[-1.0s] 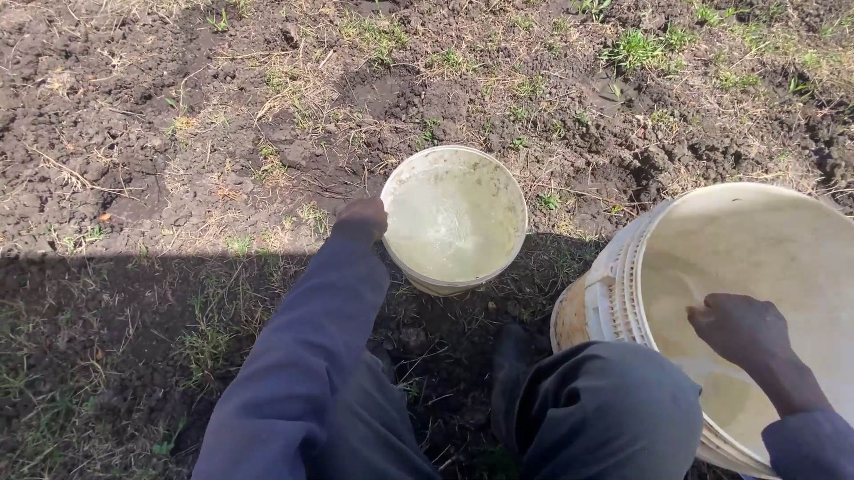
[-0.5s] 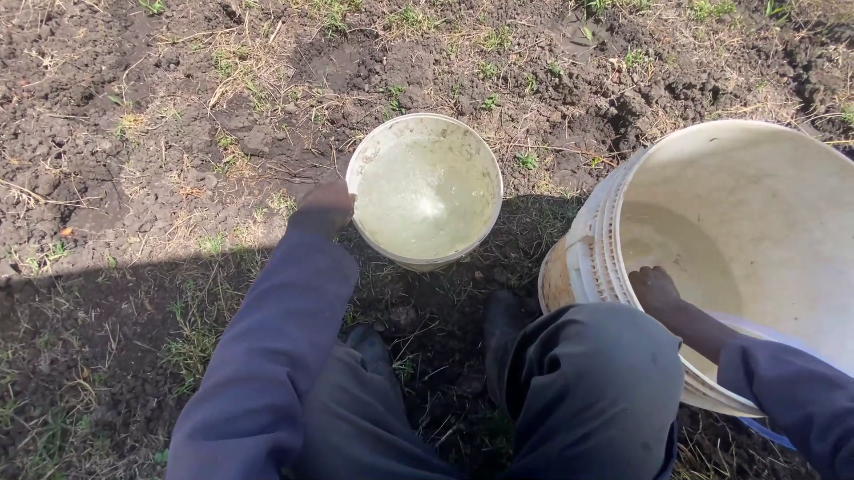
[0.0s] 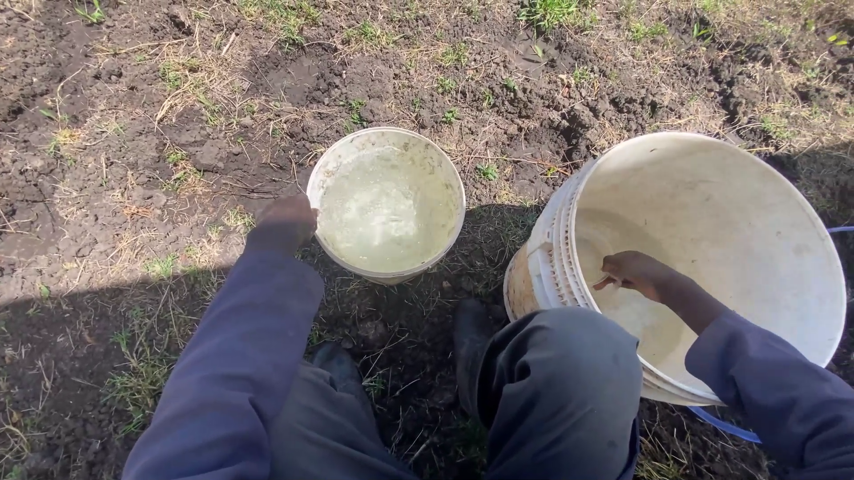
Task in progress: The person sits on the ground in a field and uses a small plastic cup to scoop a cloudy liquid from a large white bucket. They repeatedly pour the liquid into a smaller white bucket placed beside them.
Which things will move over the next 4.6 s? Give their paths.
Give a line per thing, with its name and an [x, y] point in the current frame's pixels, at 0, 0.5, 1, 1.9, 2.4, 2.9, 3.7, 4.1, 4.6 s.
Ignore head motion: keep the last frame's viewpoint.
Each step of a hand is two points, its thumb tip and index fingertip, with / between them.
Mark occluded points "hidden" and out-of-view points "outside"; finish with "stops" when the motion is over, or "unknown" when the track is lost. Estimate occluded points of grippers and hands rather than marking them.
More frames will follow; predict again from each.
clear plastic measuring cup: [603, 277] [654, 192] [505, 144] [586, 83] hidden hidden [628, 210] [622, 138] [454, 159]
right hand: [601, 267]/[598, 273] [708, 203]/[687, 219] [541, 143]/[557, 163] [623, 117]/[630, 139] [615, 266]/[623, 269] [575, 284]/[575, 282] [671, 237]/[655, 236] [680, 148]/[662, 171] [474, 161]/[493, 169]

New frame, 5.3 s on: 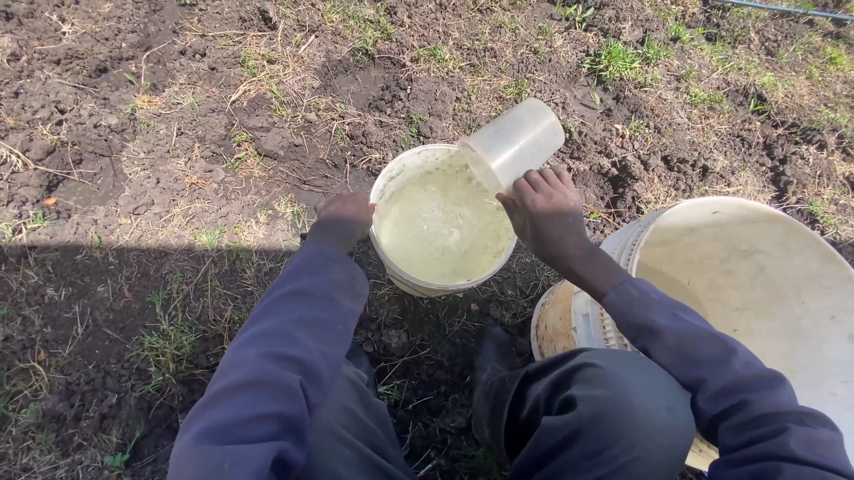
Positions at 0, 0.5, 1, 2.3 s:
clear plastic measuring cup: [512, 144] [679, 167] hidden [725, 251]
left hand: [375, 207]/[364, 213] [374, 205]/[358, 217] [372, 208]/[359, 215] [424, 207]/[402, 181]
right hand: [502, 195]/[521, 199] [709, 208]/[691, 236] [670, 318]/[682, 331] [777, 269]/[754, 276]

